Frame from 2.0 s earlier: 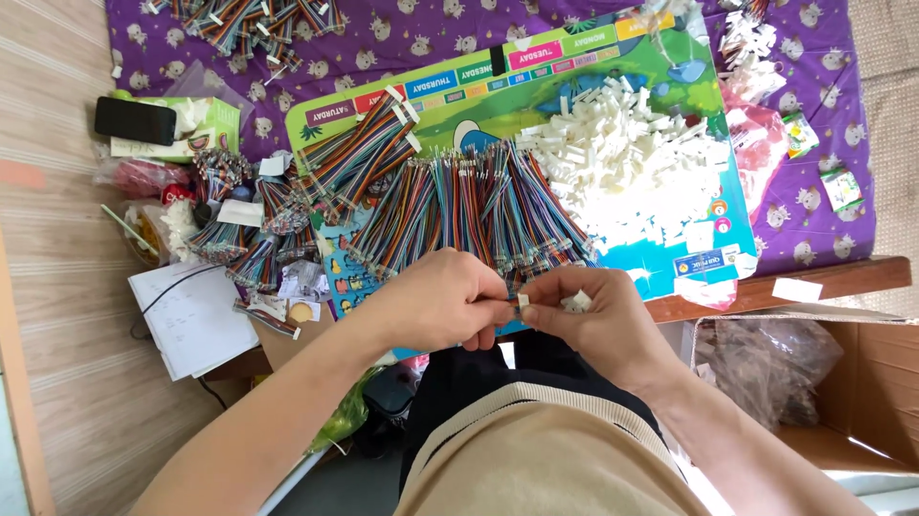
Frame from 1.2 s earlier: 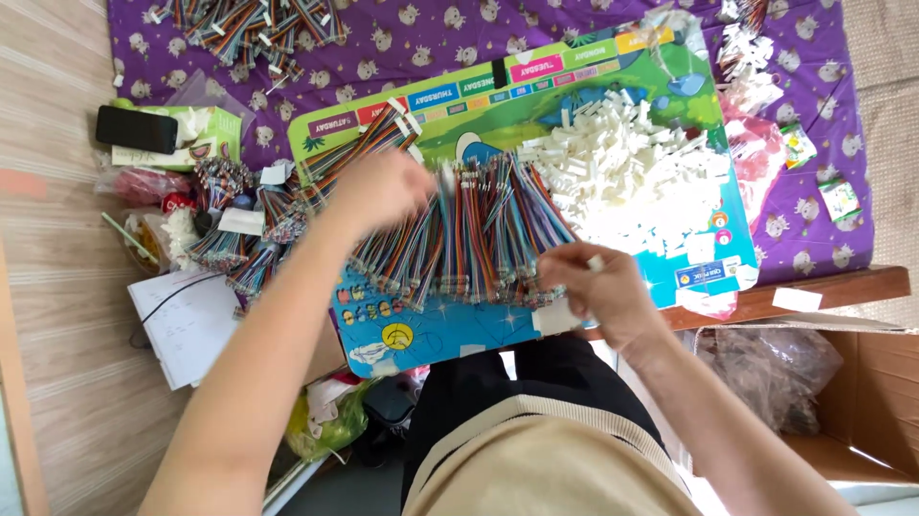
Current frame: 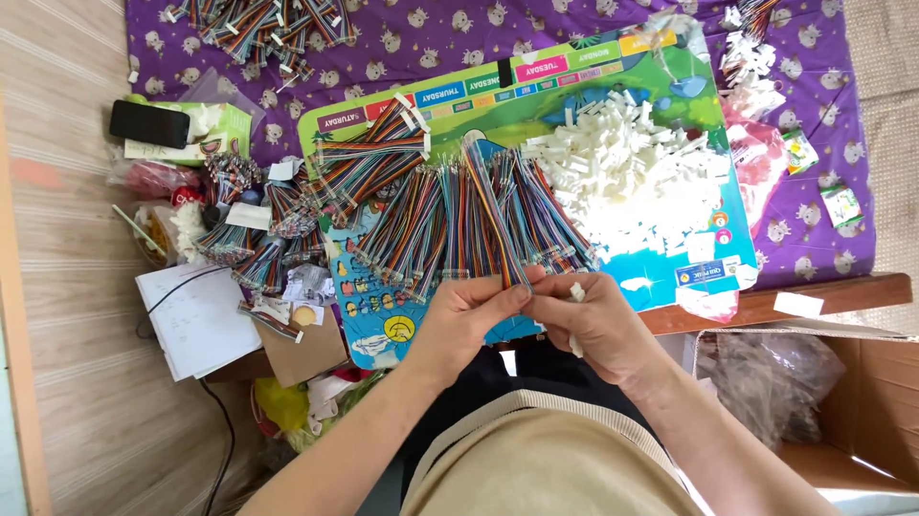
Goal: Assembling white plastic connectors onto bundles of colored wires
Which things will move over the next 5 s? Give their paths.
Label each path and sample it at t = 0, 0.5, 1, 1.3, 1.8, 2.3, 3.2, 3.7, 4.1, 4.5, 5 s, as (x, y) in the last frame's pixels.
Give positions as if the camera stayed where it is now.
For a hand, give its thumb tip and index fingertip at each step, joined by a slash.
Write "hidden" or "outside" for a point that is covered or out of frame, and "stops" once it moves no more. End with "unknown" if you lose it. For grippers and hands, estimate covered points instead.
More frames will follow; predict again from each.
multicolored ribbon wire bundle: (495, 218) (480, 267) (499, 330) (497, 331) (488, 340) (477, 337) (458, 314) (455, 327) (447, 334) stops
handful of white plastic connectors: (577, 295) (570, 324) (594, 265) (592, 268) (590, 278) (561, 288) (564, 283) (568, 305) (595, 318) (595, 318) (578, 294)
white plastic connector: hidden hidden hidden hidden hidden (537, 280) (512, 285) (514, 294) (529, 304) stops
left hand: (526, 289)/(542, 272) (464, 205)/(483, 197) (538, 304)/(542, 305) (536, 307)/(541, 308) (529, 302)/(536, 311) (521, 311)/(528, 318) (506, 278)/(513, 287) (521, 324)/(526, 329) (514, 325)/(515, 331) stops
right hand: (523, 306)/(520, 304) (520, 341)/(510, 335) (523, 257)/(523, 279) (519, 261)/(519, 285) (527, 261)/(522, 276) (545, 273)/(531, 250) (520, 301)/(514, 288) (527, 305)/(519, 300) (541, 308)/(529, 299) (543, 311)/(531, 300) (538, 317)/(533, 306)

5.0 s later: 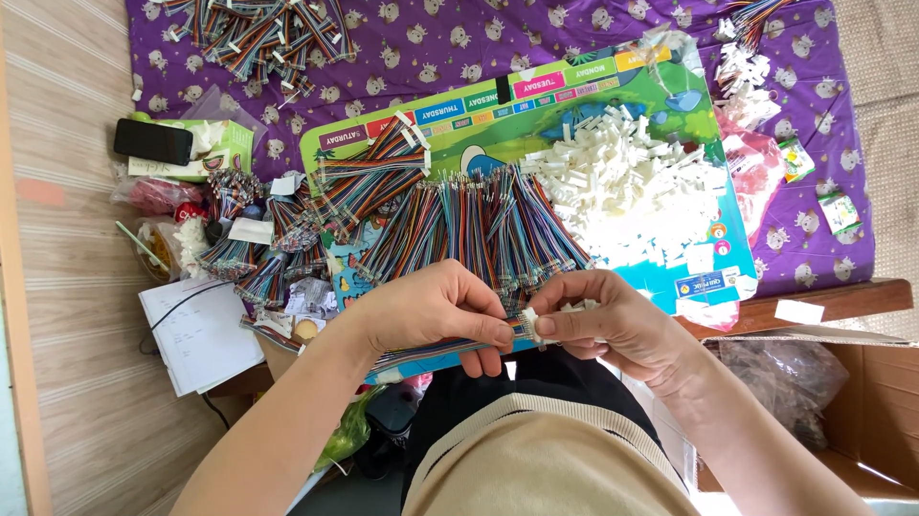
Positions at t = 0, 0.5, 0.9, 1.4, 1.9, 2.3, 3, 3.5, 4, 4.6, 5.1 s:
multicolored ribbon wire bundle: (448, 345) (444, 348) (445, 349) (450, 341) (472, 322) (477, 316) (371, 181) hidden hidden hidden hidden
multicolored ribbon wire bundle: hidden hidden hidden hidden hidden hidden (478, 243) (477, 246) (490, 237) (509, 233) (482, 279)
handful of white plastic connectors: (580, 308) (575, 313) (575, 314) (573, 320) (576, 306) (569, 309) (571, 314) hidden hidden hidden (556, 350)
white plastic connector: (530, 322) (524, 324) (526, 328) (523, 324) (527, 305) (519, 305) (426, 169) hidden hidden hidden hidden
left hand: (512, 341)/(517, 347) (509, 345)/(516, 349) (510, 342)/(514, 349) (504, 335)/(510, 347) (521, 309)/(507, 342) (511, 309)/(494, 340) (461, 250)/(441, 261) (476, 274)/(465, 296) (501, 273)/(497, 295) (544, 301)/(552, 307) (459, 213)/(478, 210)
right hand: (540, 331)/(535, 320) (529, 333)/(526, 321) (528, 332)/(527, 318) (527, 329)/(524, 319) (529, 315)/(530, 303) (519, 311)/(517, 300) (545, 278)/(539, 298) (503, 285)/(501, 301) (521, 282)/(514, 301) (532, 319)/(537, 330) (515, 349)/(513, 371)

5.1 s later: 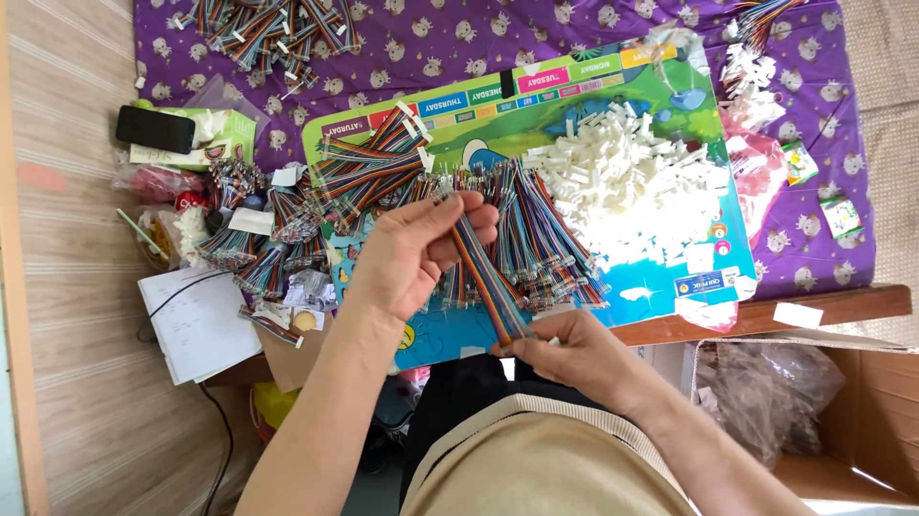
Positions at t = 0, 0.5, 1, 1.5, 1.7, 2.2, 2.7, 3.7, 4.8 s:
multicolored ribbon wire bundle: (481, 269) (498, 333) (495, 336) (493, 342) (487, 341) (483, 337) (476, 340) (451, 341) (449, 338)
handful of white plastic connectors: (553, 341) (584, 270) (584, 274) (580, 331) (578, 336) (581, 289) (575, 315) (599, 335) (598, 345)
white plastic connector: hidden hidden hidden hidden hidden hidden (530, 276) (541, 314) (537, 323)
left hand: (458, 201)/(478, 199) (539, 303)/(542, 312) (539, 308)/(544, 310) (532, 310)/(537, 306) (528, 307)/(532, 308) (523, 298)/(529, 309) (522, 305)/(529, 311) (518, 331)/(519, 339) (515, 336)/(524, 341)
right hand: (512, 339)/(510, 361) (532, 245)/(524, 270) (525, 264)/(519, 279) (534, 261)/(537, 304) (540, 252)/(543, 311) (525, 267)/(519, 283) (542, 279)/(520, 262) (549, 325)/(536, 305) (550, 334)/(535, 312)

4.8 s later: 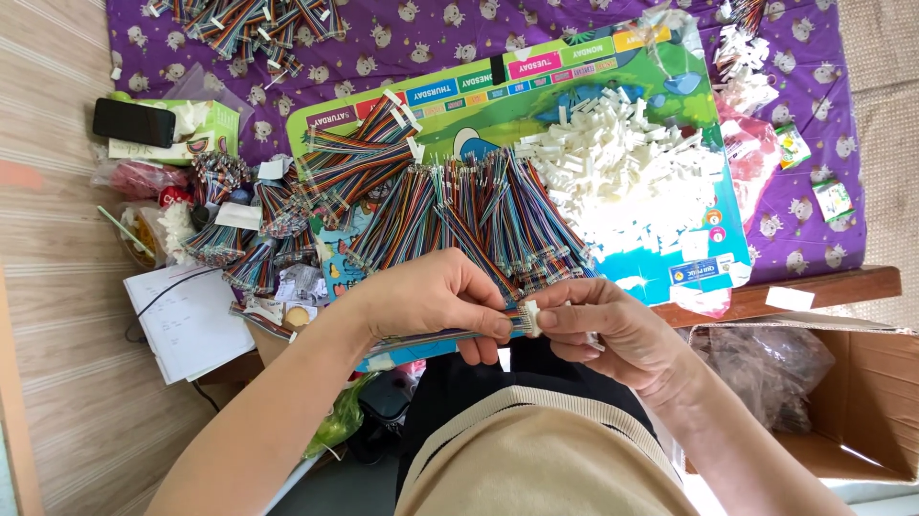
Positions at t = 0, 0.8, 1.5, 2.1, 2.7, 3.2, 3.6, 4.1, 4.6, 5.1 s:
multicolored ribbon wire bundle: (442, 334) (443, 331) (443, 337) (443, 343) (443, 344) (446, 346) (446, 347) (448, 340) (458, 330) (469, 344)
handful of white plastic connectors: (593, 338) (585, 307) (585, 311) (583, 317) (579, 316) (583, 316) (575, 322) (571, 329) (580, 313) (588, 314)
left hand: (509, 331)/(518, 336) (510, 326)/(516, 336) (508, 333)/(519, 340) (508, 340)/(519, 346) (507, 337)/(520, 344) (511, 338)/(521, 346) (511, 334)/(517, 345) (503, 333)/(506, 354) (518, 323)/(519, 335) (512, 311)/(508, 325)
right hand: (544, 327)/(529, 305) (541, 327)/(529, 305) (539, 340)/(530, 317) (536, 342)/(529, 324) (535, 335)/(529, 322) (536, 337)/(533, 323) (526, 336)/(524, 318) (524, 334)/(518, 322) (532, 323)/(530, 309) (539, 330)/(533, 315)

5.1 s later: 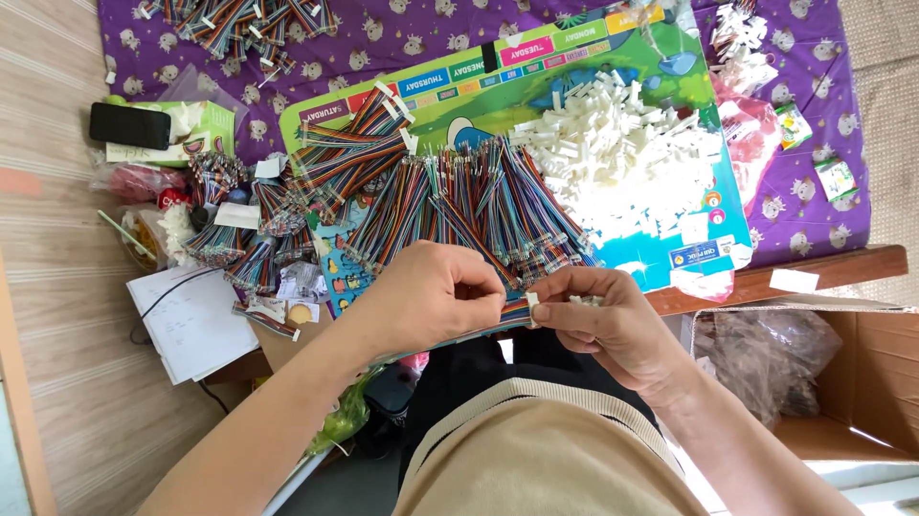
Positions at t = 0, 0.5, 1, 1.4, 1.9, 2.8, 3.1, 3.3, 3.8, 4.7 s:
multicolored ribbon wire bundle: (459, 333) (460, 334) (459, 327) (458, 324) (467, 322) (357, 147) (357, 147) (357, 147) hidden hidden
multicolored ribbon wire bundle: (474, 241) (474, 241) (474, 241) (474, 241) (474, 241) (478, 247) (480, 233) (502, 218) (515, 216) (519, 306)
handful of white plastic connectors: (584, 301) (586, 302) (579, 303) (578, 302) (581, 303) (566, 309) (562, 311) (567, 314) (575, 304) (596, 282)
left hand: (507, 300)/(503, 315) (503, 301)/(498, 319) (504, 294)/(496, 312) (502, 297)/(483, 322) (518, 293)/(499, 316) (447, 204)/(449, 207) (507, 284)/(522, 274) (516, 271)/(514, 279) (544, 259)/(554, 253) (546, 279)/(557, 276)
right hand: (536, 319)/(530, 304) (539, 323)/(534, 306) (530, 322)/(527, 306) (530, 323)/(525, 306) (530, 322)/(526, 306) (499, 290)/(516, 285) (529, 285)/(518, 288) (537, 279)/(529, 298) (527, 297)/(522, 310) (555, 230)/(519, 242)

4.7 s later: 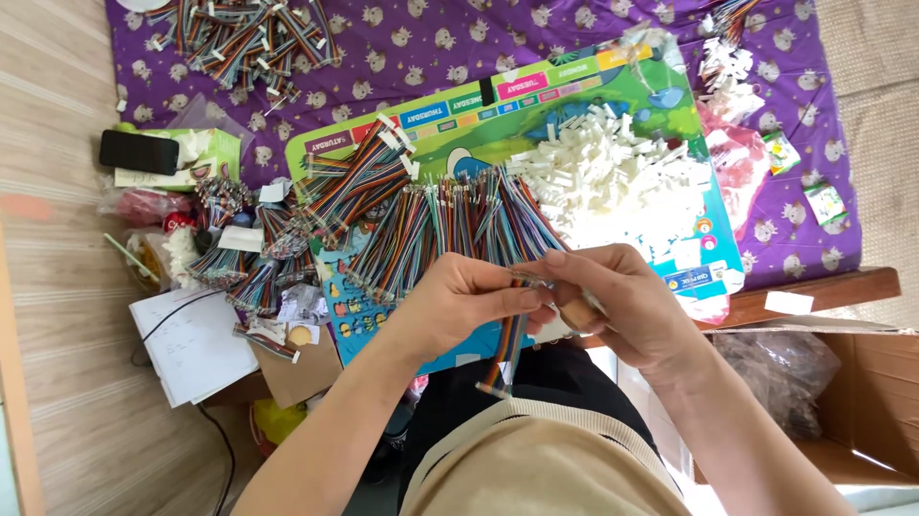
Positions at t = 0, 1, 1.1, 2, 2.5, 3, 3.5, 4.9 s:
multicolored ribbon wire bundle: (511, 333) (490, 334) (489, 328) (474, 336) (471, 338) (457, 346) (452, 344) (446, 343)
handful of white plastic connectors: (586, 308) hidden hidden (574, 324) (576, 309) (586, 340) (590, 345) (567, 322)
white plastic connector: hidden hidden hidden (531, 301) (533, 302) (536, 312) (531, 321) (519, 325)
left hand: (538, 305)/(549, 302) (540, 296)/(545, 296) (537, 292)/(540, 292) (523, 318)/(538, 318) (533, 336)/(538, 338) (520, 336)/(523, 340) (516, 336)/(520, 341) (506, 340)/(508, 350)
right hand: (545, 258)/(512, 269) (542, 262)/(532, 267) (563, 246)/(538, 260) (547, 304)/(533, 288) (540, 310)/(526, 290) (547, 318)/(531, 301) (543, 327)/(527, 302) (524, 334)/(518, 320)

